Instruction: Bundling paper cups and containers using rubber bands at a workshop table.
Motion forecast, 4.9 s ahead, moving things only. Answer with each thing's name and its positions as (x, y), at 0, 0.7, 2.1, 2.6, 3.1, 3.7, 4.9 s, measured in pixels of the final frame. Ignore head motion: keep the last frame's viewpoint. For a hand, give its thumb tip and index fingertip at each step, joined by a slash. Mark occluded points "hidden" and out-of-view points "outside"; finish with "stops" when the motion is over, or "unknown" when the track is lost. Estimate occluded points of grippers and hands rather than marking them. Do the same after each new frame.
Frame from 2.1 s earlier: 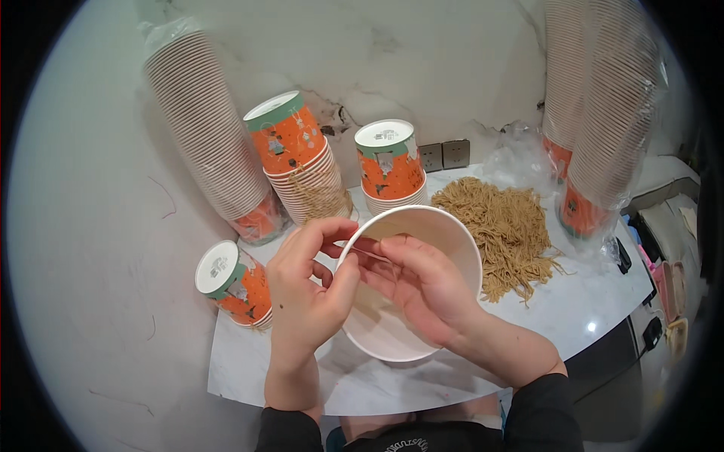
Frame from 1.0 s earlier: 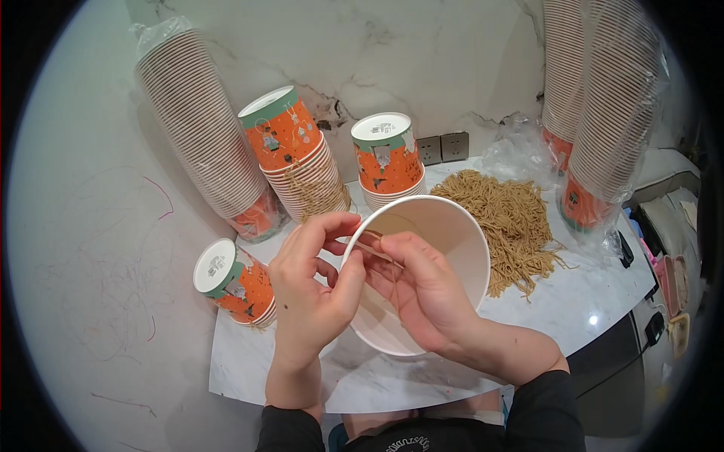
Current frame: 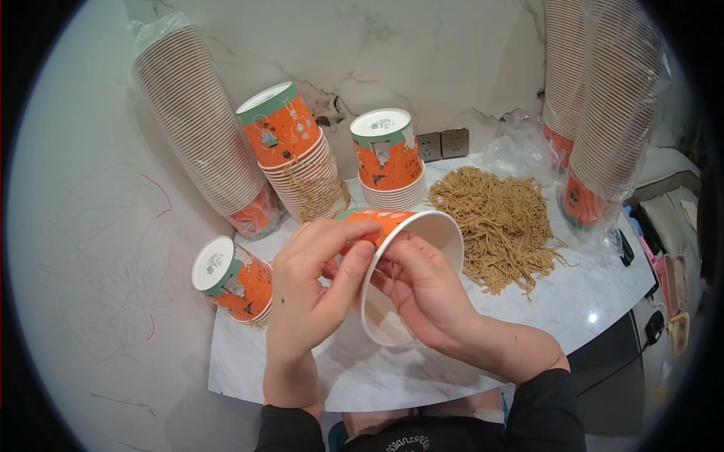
orange paper bucket with green band: (402, 275) (388, 286) (409, 336) (435, 317) (428, 285) (403, 276) (379, 285)
piece of tan twine: (382, 267) (382, 281) (392, 254) (394, 264) (409, 232) (404, 227) (397, 233)
left hand: (366, 250)/(371, 225) (354, 237)/(354, 231) (400, 274)/(408, 260) (402, 271)/(414, 258) (398, 232)/(399, 215) (396, 226)/(400, 207) (390, 223)/(392, 209)
right hand: (386, 238)/(373, 241) (370, 247)/(358, 250) (405, 253)/(397, 245) (413, 267)/(404, 257) (421, 216)/(425, 213) (409, 224)/(413, 209) (408, 240)/(408, 228)

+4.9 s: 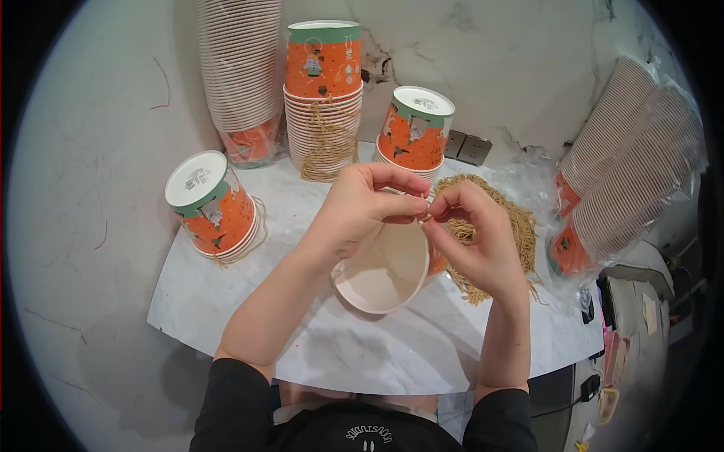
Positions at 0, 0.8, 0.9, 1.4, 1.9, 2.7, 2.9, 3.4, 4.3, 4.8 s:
orange paper bucket with green band: (387, 260) (415, 262) (416, 267) (407, 270) (407, 279) (388, 288) (392, 291) (416, 294) (420, 295) (412, 279)
piece of tan twine: (424, 212) (441, 199) (441, 199) (378, 246) (375, 262) (380, 258) (381, 259) (393, 249) (384, 268) (381, 261)
left hand: (424, 200)/(426, 187) (431, 201)/(438, 188) (425, 194)/(432, 182) (421, 192)/(437, 185) (411, 203)/(425, 196) (429, 225)/(427, 234) (431, 227)/(429, 241) (438, 229)/(436, 239) (427, 231)/(430, 239) (411, 213)/(408, 206)
right hand: (433, 224)/(437, 212) (453, 199)/(450, 193) (455, 198)/(452, 193) (433, 215)/(435, 205) (417, 228)/(432, 207) (437, 236)/(445, 226) (436, 244)/(444, 228) (445, 245)/(452, 230) (440, 245)/(446, 236) (425, 225)/(431, 215)

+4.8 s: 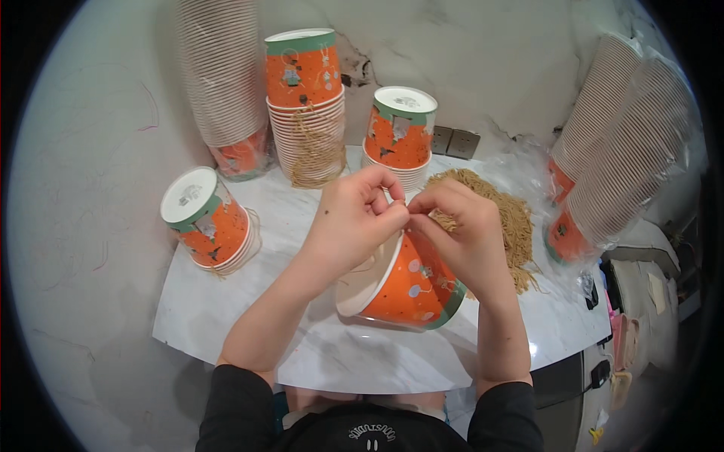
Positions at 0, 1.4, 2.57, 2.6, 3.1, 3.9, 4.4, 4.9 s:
orange paper bucket with green band: (403, 278) (399, 253) (396, 246) (396, 246) (410, 256) stops
piece of tan twine: (371, 262) (398, 194) (397, 193) (397, 193) (355, 238) (355, 247) (355, 247) (361, 248)
left hand: (398, 212)/(394, 206) (389, 193)/(389, 190) (391, 189)/(389, 187) (390, 189)/(388, 187) (384, 206)/(380, 201) (377, 204)/(375, 202) (374, 212)/(373, 209) (380, 210)/(377, 204)
right hand: (411, 223)/(416, 213) (409, 193)/(411, 193) (407, 199)/(421, 189) (407, 200)/(420, 190) (401, 200)/(418, 191) (393, 210)/(412, 199) (398, 206)/(418, 199) (393, 209)/(413, 197)

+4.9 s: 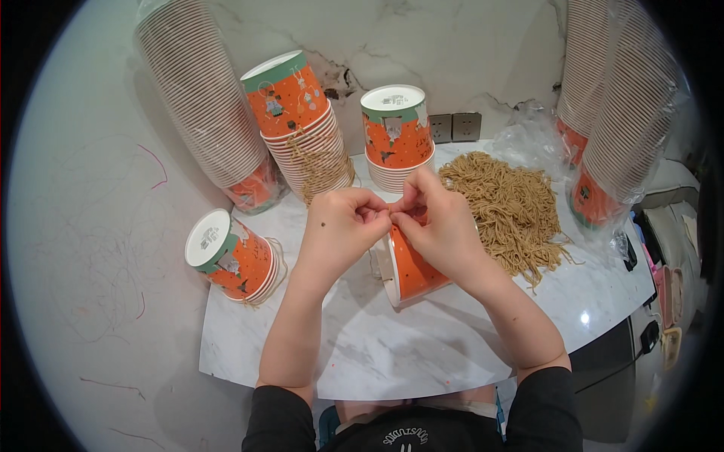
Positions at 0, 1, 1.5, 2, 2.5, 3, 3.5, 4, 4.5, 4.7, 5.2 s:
orange paper bucket with green band: (419, 258) (419, 257) (419, 258) (416, 258) (410, 269) (390, 279) (380, 295) (366, 302) stops
piece of tan twine: (371, 258) (364, 243) (361, 234) (363, 237) (361, 241) (353, 243) (351, 217) (348, 222) (353, 248) (354, 246) (337, 225)
left hand: (383, 216)/(380, 211) (382, 208)/(379, 212) (380, 193)/(376, 198) (375, 187)/(370, 193) (385, 196)/(369, 180) (364, 182)/(343, 181) (330, 171)/(312, 172) (327, 172)/(323, 165) (366, 183)/(356, 175) (369, 184)/(355, 175) (317, 177)/(308, 169)
right hand: (395, 213)/(411, 197) (397, 208)/(410, 198) (390, 218)/(405, 198) (392, 220)/(403, 206) (382, 221)/(381, 220) (386, 223)/(385, 220) (380, 241)/(384, 242) (375, 251)/(373, 251) (374, 252)/(371, 245) (373, 254)/(373, 248) (368, 262)/(359, 249)

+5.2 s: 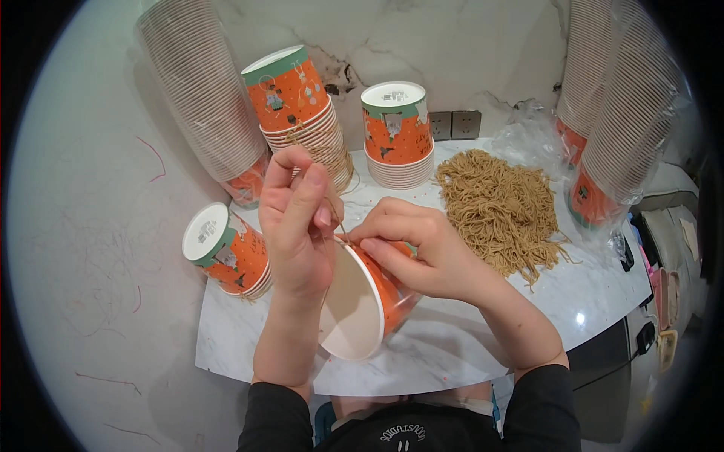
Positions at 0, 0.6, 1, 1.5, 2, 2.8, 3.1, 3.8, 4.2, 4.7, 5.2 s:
orange paper bucket with green band: (362, 296) (326, 282) (236, 243) (183, 210) (185, 230) (220, 243) (246, 222) (245, 212) stops
orange paper bucket with green band: (397, 123) (397, 123) (397, 123) (397, 123) (397, 123) (397, 123) (397, 123) (395, 125) (387, 121) (341, 86) (361, 232)
piece of tan twine: (337, 217) (308, 238) (322, 262) (283, 265) (283, 265) (283, 265) (283, 265) (283, 265) (283, 265) (283, 265) hidden
short stack of orange paper buckets with twine handles: (228, 251) (228, 251) (228, 251) (228, 251) (228, 251) (223, 277) (252, 259) (250, 248) stops
left hand: (318, 169)/(309, 161) (287, 223)/(268, 190) (337, 324)/(291, 311) (268, 306)/(241, 283) (194, 282)/(172, 277) (238, 276)/(207, 246) (262, 258)/(226, 230) (306, 241)/(267, 218) (367, 247)/(342, 222) (360, 213)/(310, 181) (354, 229)/(351, 210)
right hand: (367, 255)/(358, 243) (382, 292)/(374, 188) (358, 282)/(380, 143) (243, 241)/(190, 185) (251, 240)/(189, 216) (263, 273)/(261, 224) (292, 250)/(292, 206) (395, 120)/(403, 105) (394, 95)/(405, 87) (418, 105)/(426, 92) (430, 228)/(417, 220)

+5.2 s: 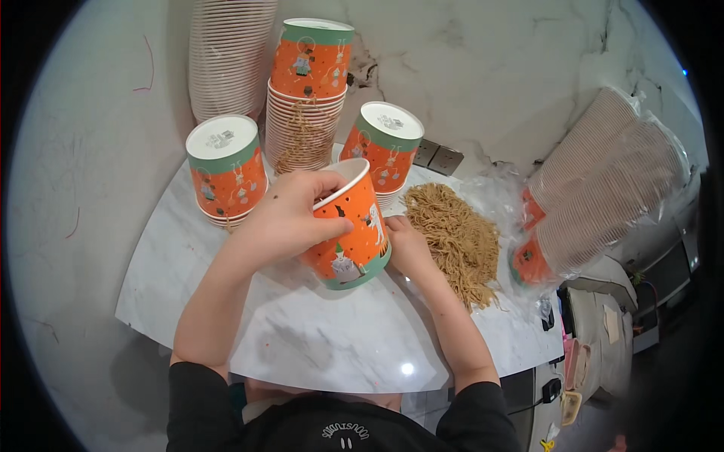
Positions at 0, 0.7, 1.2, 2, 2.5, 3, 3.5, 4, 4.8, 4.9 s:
orange paper bucket with green band: (347, 228) (351, 230) (368, 256) (374, 234) (367, 229) (346, 230) (348, 239) (371, 257) (337, 347) (328, 345)
piece of tan twine: (399, 233) (440, 209) (379, 206) (401, 217) (397, 216) (390, 210) (381, 218) (373, 208) (384, 263) (381, 253)
left hand: (347, 225)/(345, 205) (345, 202)/(357, 191) (371, 216)/(378, 213) (378, 228)/(392, 195) (374, 213)/(390, 200) (379, 214)/(389, 212) (375, 217)/(378, 220) (364, 201)/(367, 203) (370, 285)/(366, 268) (373, 275)/(374, 261)
right hand: (388, 241)/(378, 230) (441, 183)/(442, 180) (390, 215)/(389, 203) (409, 227)/(414, 219) (407, 227)/(410, 218) (399, 227)/(401, 216) (394, 230)/(396, 216) (381, 226)/(377, 213) (362, 262)/(355, 255) (369, 250)/(361, 245)

